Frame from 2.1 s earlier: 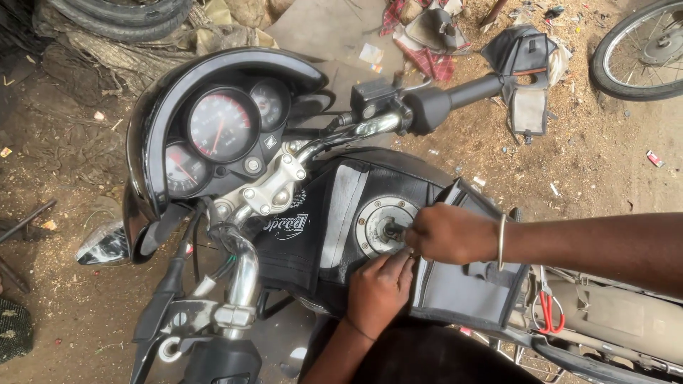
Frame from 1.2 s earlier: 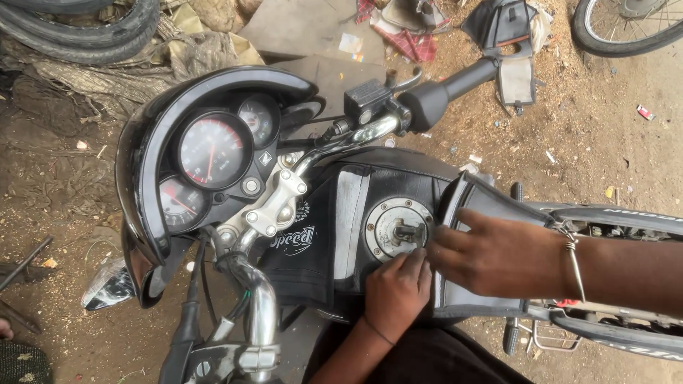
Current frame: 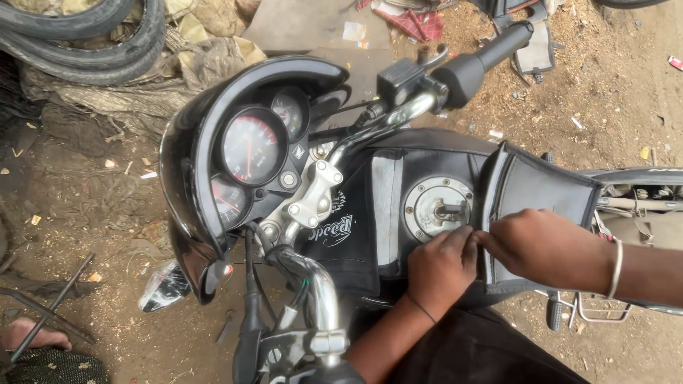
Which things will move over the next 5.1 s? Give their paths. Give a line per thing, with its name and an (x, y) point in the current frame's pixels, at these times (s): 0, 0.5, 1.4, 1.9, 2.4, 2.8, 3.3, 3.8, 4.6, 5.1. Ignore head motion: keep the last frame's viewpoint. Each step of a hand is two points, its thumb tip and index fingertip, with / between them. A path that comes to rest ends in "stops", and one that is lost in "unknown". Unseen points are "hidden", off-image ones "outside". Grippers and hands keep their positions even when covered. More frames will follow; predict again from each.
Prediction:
black and grey tank cover with zip pouch: (474, 226) (476, 229) (481, 221) (476, 223) (476, 223) (484, 217) (478, 228) (480, 214) (478, 206) (484, 210)
small white stick: hidden hidden (482, 228) (488, 226) (493, 225) (497, 224) (498, 235) (498, 220) (502, 214) (515, 210)
left hand: (474, 237)/(471, 230) (478, 245)/(474, 231) (477, 234)/(469, 239) (481, 230)/(472, 230) (482, 229)/(474, 230) (482, 232)/(477, 219) (476, 237)/(470, 224) (480, 224)/(466, 220) (478, 220)/(454, 211) (451, 225)/(431, 213)
right hand: (480, 247)/(504, 250) (513, 243)/(500, 231) (474, 233)/(479, 227) (496, 227)/(475, 209) (496, 227)/(491, 204) (482, 235)/(504, 231) (505, 218)/(474, 234) (528, 222)/(483, 244) (525, 221)/(489, 227) (540, 222)/(520, 223)

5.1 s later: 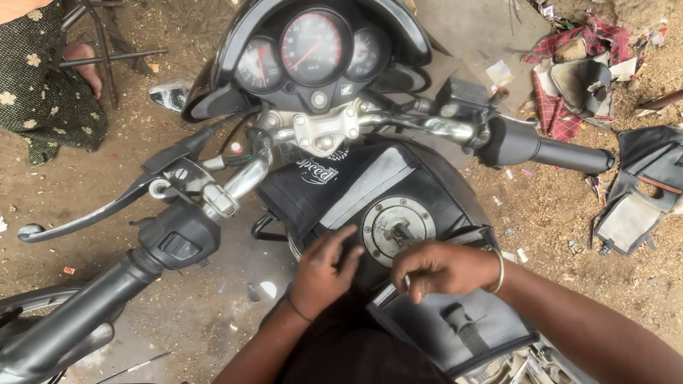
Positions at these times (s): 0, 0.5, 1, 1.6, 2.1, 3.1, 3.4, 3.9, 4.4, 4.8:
black and grey tank cover with zip pouch: (401, 269) (401, 269) (401, 269) (401, 269) (388, 261) (397, 256) (396, 257) (394, 260) (400, 261) (399, 261)
small white stick: (407, 282) (396, 286) (409, 284) (400, 318) (442, 257) (442, 234) (429, 237) (428, 225) hidden hidden
left hand: (360, 249)/(354, 226) (322, 247)/(328, 233) (382, 207)/(383, 195) (415, 229)/(421, 222) (412, 243)/(413, 233) (405, 242)/(412, 229) (407, 241)/(411, 228) (421, 244)/(420, 236) (419, 241)/(425, 233) (416, 244)/(418, 236)
right hand: (411, 306)/(403, 296) (402, 304)/(387, 293) (411, 280)/(399, 283) (405, 301)/(393, 310) (452, 256)/(444, 244) (446, 226)/(442, 222) (434, 229)/(431, 224) (420, 246)/(427, 228) (425, 274)/(433, 254) (420, 242)/(412, 232)

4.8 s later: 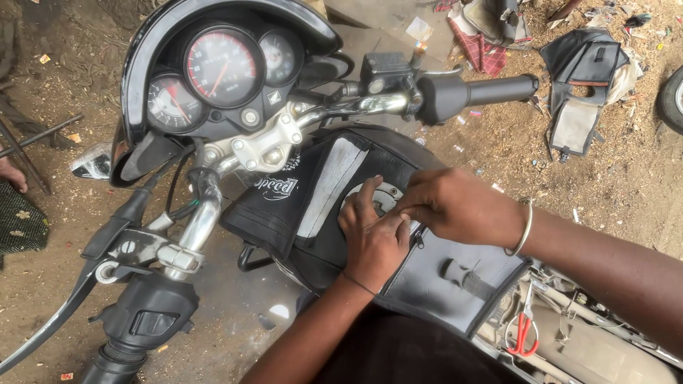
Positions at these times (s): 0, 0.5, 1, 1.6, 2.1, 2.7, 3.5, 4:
right hand: (409, 219)/(398, 212) (431, 214)/(403, 203) (427, 214)/(424, 205) (404, 202)/(419, 201) (418, 220)/(438, 205) (403, 204)/(419, 203) (418, 235)/(415, 206) (396, 197)/(420, 215)

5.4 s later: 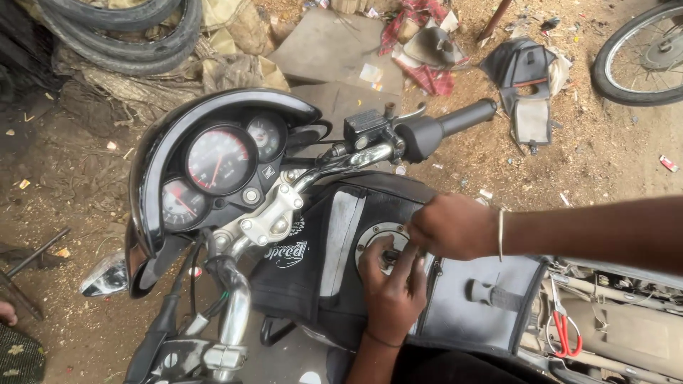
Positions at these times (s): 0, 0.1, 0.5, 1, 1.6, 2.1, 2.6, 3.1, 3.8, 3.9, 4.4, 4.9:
black and grey tank cover with zip pouch: (412, 269) (413, 265) (416, 268) (425, 265) (426, 276) stops
small white stick: hidden hidden hidden hidden (472, 274) hidden hidden hidden hidden hidden (384, 179) (404, 188)
left hand: (416, 260)/(409, 241) (410, 260)/(400, 241) (422, 300)/(399, 282) (438, 293)/(432, 272) (455, 266)/(438, 243) (454, 232)/(449, 223) (385, 262)/(360, 258) (390, 258)/(361, 255) (383, 255)/(360, 256) (381, 258)/(362, 257) (385, 247)/(361, 254) (382, 246)/(355, 251)
right hand: (409, 234)/(429, 237) (414, 227)/(430, 240) (417, 233)/(431, 234) (433, 217)/(434, 227) (460, 281)/(461, 264) (442, 337)/(435, 323) (448, 259)/(443, 237) (396, 250)/(401, 222) (409, 254)/(389, 251) (412, 252)/(389, 251) (390, 173)/(400, 191) (381, 201)/(372, 212)

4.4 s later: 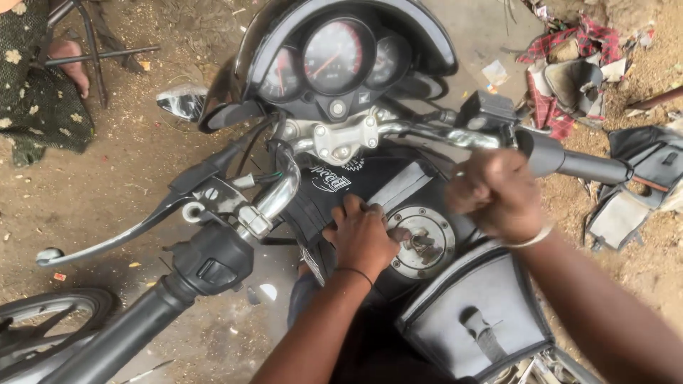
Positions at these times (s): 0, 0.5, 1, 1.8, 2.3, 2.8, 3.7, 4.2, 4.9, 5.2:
black and grey tank cover with zip pouch: (427, 277) (427, 277) (427, 277) (427, 277) (427, 277) (427, 277) (427, 277) (427, 277) (435, 292) (433, 288)
motorcycle key with black head: (423, 244) (423, 244) (423, 244) (418, 246) (414, 246) (393, 172) (339, 109) (312, 111) stops
small white stick: (460, 174) (475, 194) (492, 216) hidden hidden hidden hidden hidden hidden hidden
left hand: (409, 235)/(383, 227) (407, 233)/(379, 222) (401, 232)/(379, 223) (399, 238)/(379, 223) (406, 237)/(380, 231) (418, 240)/(387, 222) (420, 244)/(407, 220) (410, 269)/(407, 241) (426, 372)/(490, 375) (427, 375)/(490, 379)
right hand: (472, 172)/(466, 195) (439, 193)/(422, 198) (494, 187)/(474, 198) (434, 253)/(413, 241) (443, 249)/(423, 239) (408, 188)/(412, 170) (353, 117)/(364, 116) (416, 183)/(420, 169) (403, 232)/(410, 231) (417, 224)/(400, 221)

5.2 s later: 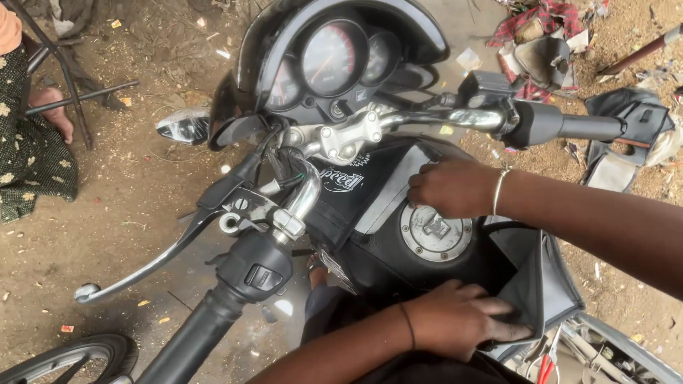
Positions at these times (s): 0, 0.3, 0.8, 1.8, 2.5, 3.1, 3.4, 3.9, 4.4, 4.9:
left hand: (470, 346)/(530, 337) (461, 340)/(518, 335) (459, 344)/(491, 344) (412, 231)/(408, 209) (412, 237)/(416, 206) (354, 239)/(349, 211) (381, 222)/(376, 202) (354, 231)/(361, 217) (360, 237)/(365, 224) (468, 305)/(446, 271)
right hand: (437, 204)/(419, 205) (428, 214)/(423, 199) (457, 237)/(445, 224) (425, 199)/(421, 166) (464, 238)/(441, 223) (399, 258)/(415, 235) (390, 232)/(404, 217) (377, 220)/(401, 219) (404, 211)/(407, 202) (469, 213)/(457, 182)

